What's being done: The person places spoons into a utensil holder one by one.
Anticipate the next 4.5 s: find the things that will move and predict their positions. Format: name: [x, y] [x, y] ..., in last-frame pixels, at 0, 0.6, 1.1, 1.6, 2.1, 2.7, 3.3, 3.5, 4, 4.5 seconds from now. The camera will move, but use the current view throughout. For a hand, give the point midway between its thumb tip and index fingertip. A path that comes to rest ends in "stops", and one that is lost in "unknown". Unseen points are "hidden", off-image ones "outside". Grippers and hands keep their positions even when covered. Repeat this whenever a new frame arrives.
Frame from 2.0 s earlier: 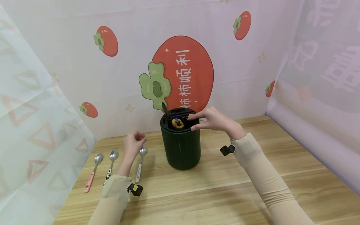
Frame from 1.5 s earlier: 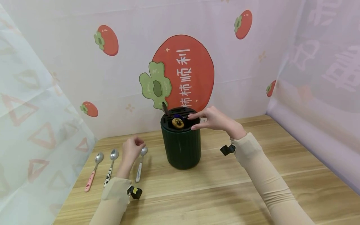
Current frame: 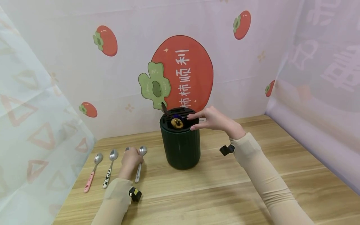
white-handled spoon: [140, 164] [140, 164] [141, 164] [142, 164] [143, 163] [143, 162] [144, 158] [145, 157] [146, 153] [147, 149]
left hand: [140, 163] [140, 163] [140, 163] [142, 163] [143, 162] [143, 160] [144, 156] [144, 155] [145, 151] [146, 147]

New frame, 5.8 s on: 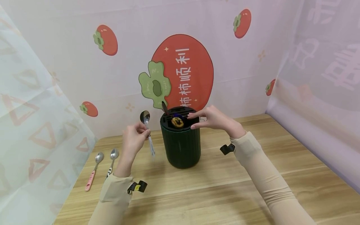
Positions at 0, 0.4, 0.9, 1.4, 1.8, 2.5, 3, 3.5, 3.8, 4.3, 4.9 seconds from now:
white-handled spoon: [149, 133] [149, 128] [151, 123] [151, 117] [152, 110] [155, 104] [158, 104] [161, 106] [161, 107] [162, 109] [165, 111]
left hand: [148, 132] [148, 126] [150, 121] [150, 114] [150, 107] [154, 102] [158, 103] [160, 103] [160, 105] [161, 106] [163, 108]

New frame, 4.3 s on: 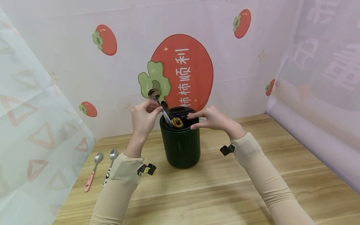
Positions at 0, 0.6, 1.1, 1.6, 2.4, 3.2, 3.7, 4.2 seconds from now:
white-handled spoon: [161, 109] [164, 111] [166, 115] [167, 116] hidden hidden hidden hidden
left hand: [160, 106] [163, 108] [165, 112] [164, 115] [145, 121] [135, 137] [130, 142] [126, 150]

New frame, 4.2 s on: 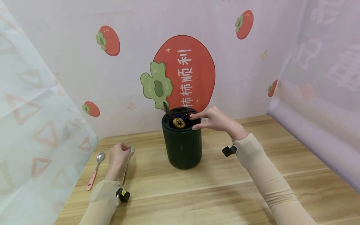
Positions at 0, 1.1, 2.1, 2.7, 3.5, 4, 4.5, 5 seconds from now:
left hand: [128, 150] [124, 162] [126, 164] [125, 164] [127, 164] [127, 164] [128, 164] [128, 160]

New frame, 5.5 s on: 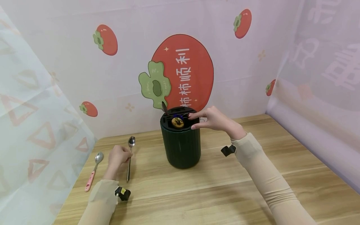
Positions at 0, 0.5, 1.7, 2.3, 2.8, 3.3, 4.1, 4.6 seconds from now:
all-steel spoon: [130, 159] [133, 154] [140, 144] [144, 139] [147, 137] [149, 133] [152, 125] [153, 121]
left hand: [130, 156] [132, 152] [139, 142] [143, 137] [147, 135] [150, 132] [151, 124] [153, 119]

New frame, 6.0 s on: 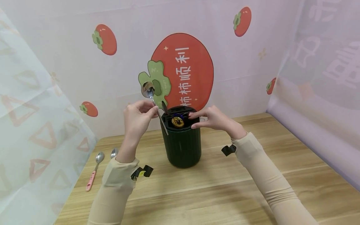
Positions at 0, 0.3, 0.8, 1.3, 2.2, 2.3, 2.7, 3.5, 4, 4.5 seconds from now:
all-steel spoon: [157, 109] [158, 108] [156, 105] [158, 105] [160, 108] [161, 108] [163, 110] [165, 114] [166, 118] hidden
left hand: [156, 108] [157, 106] [156, 103] [157, 102] [160, 106] [160, 106] [162, 108] [164, 112] [164, 114] [155, 116]

